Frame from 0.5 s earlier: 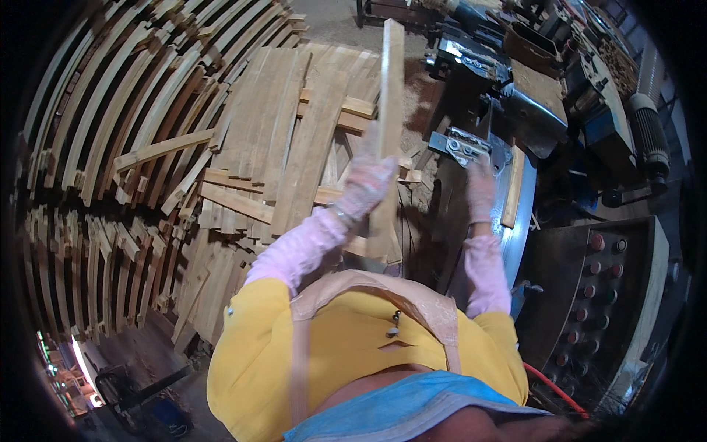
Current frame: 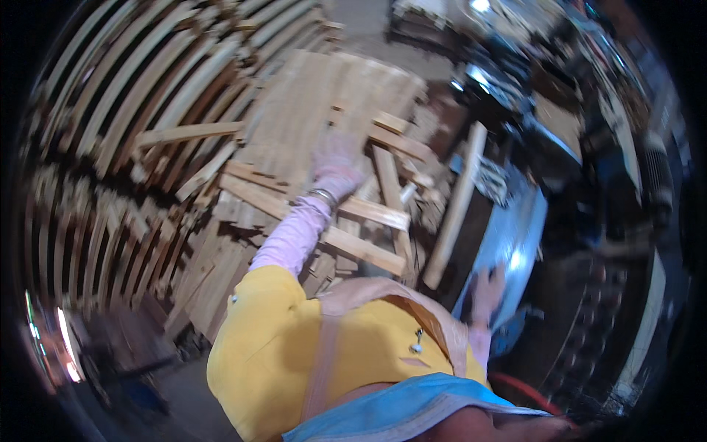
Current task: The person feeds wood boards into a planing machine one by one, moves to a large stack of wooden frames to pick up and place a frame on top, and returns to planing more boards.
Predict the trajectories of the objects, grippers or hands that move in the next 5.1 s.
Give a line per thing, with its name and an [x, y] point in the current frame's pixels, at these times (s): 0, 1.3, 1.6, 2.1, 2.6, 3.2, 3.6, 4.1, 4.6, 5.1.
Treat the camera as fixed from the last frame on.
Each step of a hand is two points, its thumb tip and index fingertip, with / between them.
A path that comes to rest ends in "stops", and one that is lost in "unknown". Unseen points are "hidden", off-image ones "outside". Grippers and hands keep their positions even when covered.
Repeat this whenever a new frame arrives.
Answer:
pale wooden board: [456, 204] [526, 215] [527, 202] hidden hidden hidden hidden hidden hidden hidden
pale wooden board: [323, 133] [378, 147] [431, 150] [514, 246] [527, 212] hidden hidden hidden hidden hidden
pale wooden board: [300, 122] [300, 122] [300, 122] [319, 117] [431, 130] [519, 233] [526, 210] hidden hidden hidden
pale wooden board: [309, 115] [309, 115] [309, 115] [309, 115] [309, 115] [304, 106] [440, 125] [514, 247] [526, 209] hidden
pale wooden board: [292, 110] [292, 110] [292, 110] [292, 110] [292, 110] [292, 110] [292, 110] [292, 106] [424, 122] [518, 231]
left hand: [358, 168]/[348, 137] [375, 162]/[362, 135] [424, 152]/[431, 151] [314, 158]/[303, 134] [422, 171]/[423, 149] [292, 153]/[283, 141] [429, 190]/[425, 164] [277, 158]/[261, 142] [409, 201]/[407, 195] [270, 158]/[257, 147]
right hand: [485, 268]/[500, 261] [515, 234]/[522, 226] [446, 196]/[445, 184] [489, 297]/[508, 286] [433, 187]/[438, 170] [502, 269]/[513, 262] [443, 178]/[446, 165] [488, 302]/[498, 296] [434, 166]/[436, 151] [496, 283]/[511, 274]

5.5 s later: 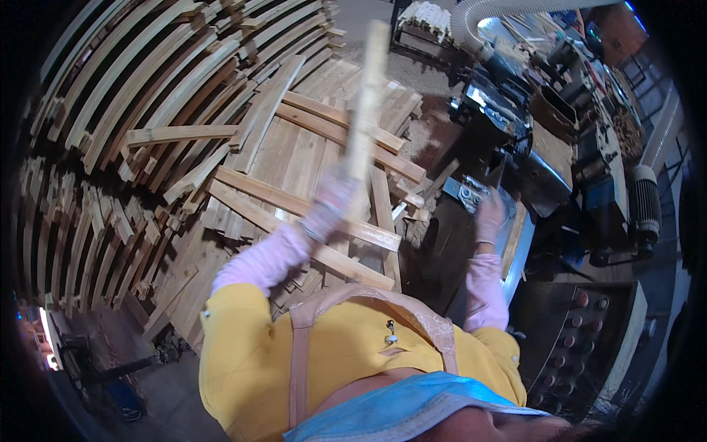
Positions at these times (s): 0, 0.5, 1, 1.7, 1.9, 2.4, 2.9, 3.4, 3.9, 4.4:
pale wooden board: [363, 122] [512, 258] [512, 244] [501, 258] [515, 221] hidden hidden hidden hidden hidden
pale wooden board: [263, 116] [268, 101] [336, 118] [404, 168] [414, 165] [504, 260] [518, 216] [522, 206] hidden hidden
reddish wooden board: [348, 138] [348, 138] [348, 138] [348, 138] [348, 138] [348, 138] [362, 148] [484, 207] [506, 253] [510, 242]
left hand: [356, 181]/[352, 169] [264, 146]/[239, 123] [326, 159]/[333, 161] [383, 213]/[389, 202] [396, 213]/[395, 207] [408, 180]/[407, 194] [405, 189]/[413, 188] [428, 218]/[429, 198] [370, 213]/[391, 188] [370, 214]/[385, 190]
right hand: [482, 194]/[486, 186] [483, 306]/[500, 299] [484, 196]/[488, 190] [484, 294]/[497, 286] [505, 233]/[509, 232] [482, 296]/[491, 292] [497, 203]/[500, 201] [459, 292]/[471, 281] [483, 290]/[485, 294] [393, 274]/[405, 247]

